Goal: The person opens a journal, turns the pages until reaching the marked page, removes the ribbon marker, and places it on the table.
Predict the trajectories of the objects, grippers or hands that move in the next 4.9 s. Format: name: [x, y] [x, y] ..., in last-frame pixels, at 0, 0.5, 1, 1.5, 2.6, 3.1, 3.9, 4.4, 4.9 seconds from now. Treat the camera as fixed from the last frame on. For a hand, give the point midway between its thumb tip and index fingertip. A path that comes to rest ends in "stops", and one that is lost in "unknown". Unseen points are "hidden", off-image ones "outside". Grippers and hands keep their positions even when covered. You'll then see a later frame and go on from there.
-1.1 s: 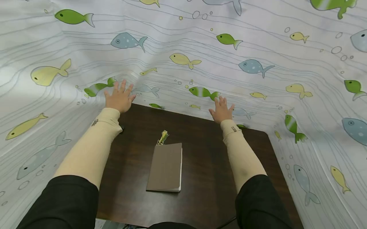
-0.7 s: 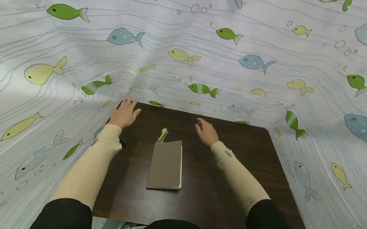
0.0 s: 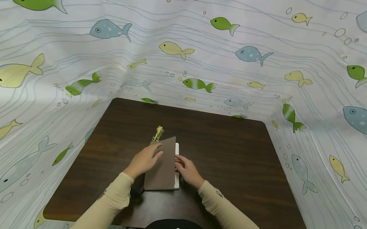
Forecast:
brown journal with lined pages: [161, 165] [156, 162] [148, 165] stops
left hand: [158, 148] [144, 153] [127, 160] [127, 162] [126, 162] [124, 158] [125, 165] stops
right hand: [170, 160] [145, 170] [168, 176] [170, 177] [163, 162] [141, 176] [142, 177] [164, 175] [168, 175]

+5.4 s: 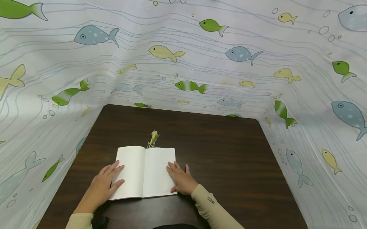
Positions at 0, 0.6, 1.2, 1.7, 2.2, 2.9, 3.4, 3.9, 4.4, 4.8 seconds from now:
left hand: [119, 176] [119, 175] [119, 175] [116, 175] [110, 165] [120, 175] stops
right hand: [164, 181] [163, 178] [158, 170] [138, 185] [133, 194] [146, 185] [163, 180] stops

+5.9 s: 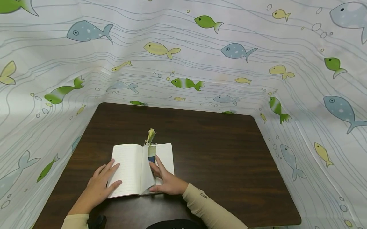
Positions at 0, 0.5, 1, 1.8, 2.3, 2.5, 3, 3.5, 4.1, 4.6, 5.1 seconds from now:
blue bookmark with green tassel: [152, 161] [152, 161] [152, 161] [152, 161] [148, 168] [148, 168] [190, 153] [240, 153] stops
left hand: [116, 174] [113, 172] [108, 166] [114, 172] stops
right hand: [148, 173] [134, 191] [132, 193] [151, 168] [144, 170] [144, 170] [188, 153] [240, 153] [240, 149] [180, 157] [162, 177]

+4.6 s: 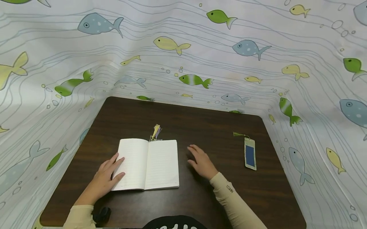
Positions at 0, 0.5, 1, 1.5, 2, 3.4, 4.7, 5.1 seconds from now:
right hand: [185, 155] [167, 174] [166, 173] [164, 164] [150, 168] [154, 178] [168, 173] [167, 171]

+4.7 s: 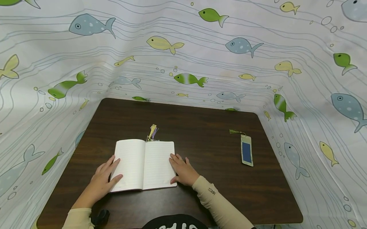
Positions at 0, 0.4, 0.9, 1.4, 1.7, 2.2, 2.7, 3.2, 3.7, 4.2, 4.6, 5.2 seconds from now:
right hand: [166, 172] [165, 170] [164, 164] [159, 164] [154, 166] [139, 186] [137, 190] [148, 180] [161, 174] stops

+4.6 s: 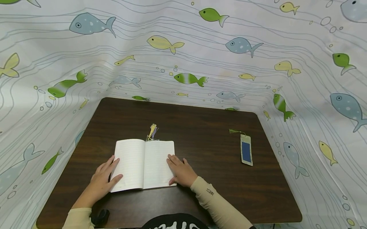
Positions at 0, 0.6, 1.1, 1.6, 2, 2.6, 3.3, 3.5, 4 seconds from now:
right hand: [164, 173] [163, 173] [163, 168] [155, 165] [144, 172] [136, 182] [137, 178] [147, 168] [152, 165]

